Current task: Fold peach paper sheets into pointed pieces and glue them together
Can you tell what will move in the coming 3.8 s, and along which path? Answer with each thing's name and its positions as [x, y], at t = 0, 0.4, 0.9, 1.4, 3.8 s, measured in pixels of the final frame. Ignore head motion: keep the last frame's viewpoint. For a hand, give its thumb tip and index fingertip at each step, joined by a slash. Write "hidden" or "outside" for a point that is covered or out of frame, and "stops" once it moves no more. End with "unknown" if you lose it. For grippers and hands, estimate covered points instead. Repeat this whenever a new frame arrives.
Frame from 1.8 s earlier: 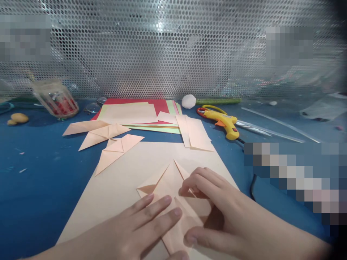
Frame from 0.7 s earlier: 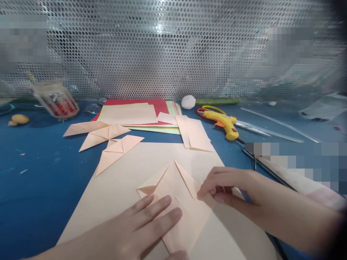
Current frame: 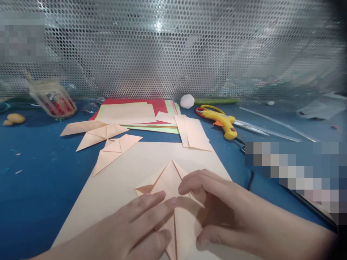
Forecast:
peach origami paper: [176, 204] [175, 205] [166, 201] [164, 199] [164, 196]
left hand: [159, 243]/[166, 231] [157, 234]/[166, 229] [134, 236]/[154, 220] [161, 252]/[169, 252] [167, 246]/[184, 240]
right hand: [195, 238]/[179, 202] [200, 242]/[185, 231] [199, 231]/[198, 243] [187, 206]/[202, 216] [193, 192]/[200, 208]

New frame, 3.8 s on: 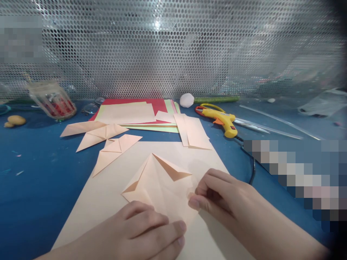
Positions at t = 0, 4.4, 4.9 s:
peach origami paper: [164, 195] [168, 198] [168, 202]
right hand: [194, 191]/[200, 207] [186, 203]/[177, 208] [193, 199]/[184, 213]

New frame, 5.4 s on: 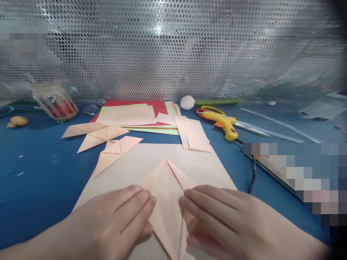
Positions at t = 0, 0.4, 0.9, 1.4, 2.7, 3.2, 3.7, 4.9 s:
peach origami paper: [169, 204] [169, 205] [167, 194] [165, 195] [161, 198] [162, 199] [163, 200] [161, 206]
left hand: [148, 220]/[156, 207] [148, 216]/[156, 199] [136, 196]/[149, 204] [140, 195]/[151, 183] [138, 221]/[157, 216] unknown
right hand: [187, 219]/[182, 217] [190, 224]/[183, 213] [196, 200]/[175, 203] [203, 202]/[173, 185] [190, 221]/[164, 212] unknown

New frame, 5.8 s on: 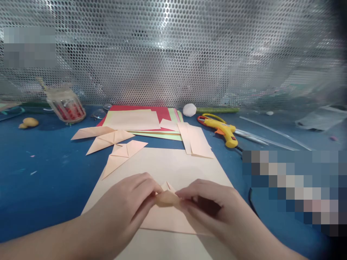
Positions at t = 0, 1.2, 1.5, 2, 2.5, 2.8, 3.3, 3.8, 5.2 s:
left hand: [153, 194]/[158, 205] [146, 206]/[159, 223] [149, 218]/[169, 223] [149, 210]/[168, 211] [143, 214]/[166, 205] [144, 223]/[166, 214] [153, 227]/[163, 220] [156, 230]/[164, 222] [170, 223]/[170, 203]
right hand: [183, 200]/[173, 203] [189, 207]/[175, 216] [195, 218]/[176, 217] [186, 194]/[175, 205] [187, 201]/[174, 211] [188, 215]/[176, 225] [192, 215]/[176, 216] [196, 221]/[175, 222] [188, 216]/[183, 227]

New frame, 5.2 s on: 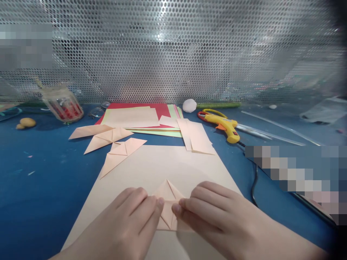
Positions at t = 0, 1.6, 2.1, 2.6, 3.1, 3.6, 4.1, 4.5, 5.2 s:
peach origami paper: [168, 210] [172, 216] [160, 201] [157, 204] [160, 199] [162, 199] [162, 200] [162, 199] [162, 196]
yellow hot glue gun: [223, 124] [234, 120] [236, 103] [227, 156] [197, 179] [196, 185] [196, 187] [196, 187] [211, 190]
left hand: [169, 222]/[169, 201] [138, 200]/[148, 217] [143, 186]/[139, 196] [132, 192]/[139, 205] [152, 216]/[156, 198] [154, 218]/[159, 192] [155, 216]/[159, 193] [156, 216]/[160, 191] [154, 216]/[156, 196]
right hand: [187, 216]/[183, 226] [223, 121]/[228, 114] [218, 125]/[220, 122] [219, 156]/[233, 167] [196, 182]/[194, 179] [194, 185]/[199, 188] [198, 185]/[196, 183] [199, 185]/[195, 181] [216, 187]/[208, 187]

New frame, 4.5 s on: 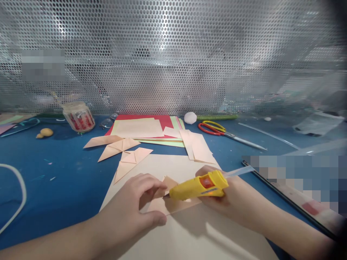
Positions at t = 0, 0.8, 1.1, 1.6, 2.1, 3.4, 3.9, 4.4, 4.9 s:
yellow hot glue gun: [200, 186] [212, 188] [212, 187] [214, 180] [212, 185] [206, 192] [207, 190] [208, 185] [212, 178]
right hand: [203, 190]/[199, 187] [218, 192]/[211, 192] [216, 190]/[211, 190] [222, 181]/[209, 174] [220, 184]/[214, 187] [200, 188]/[203, 192] [203, 187]/[207, 190] [206, 185]/[207, 187] [215, 179]/[207, 178]

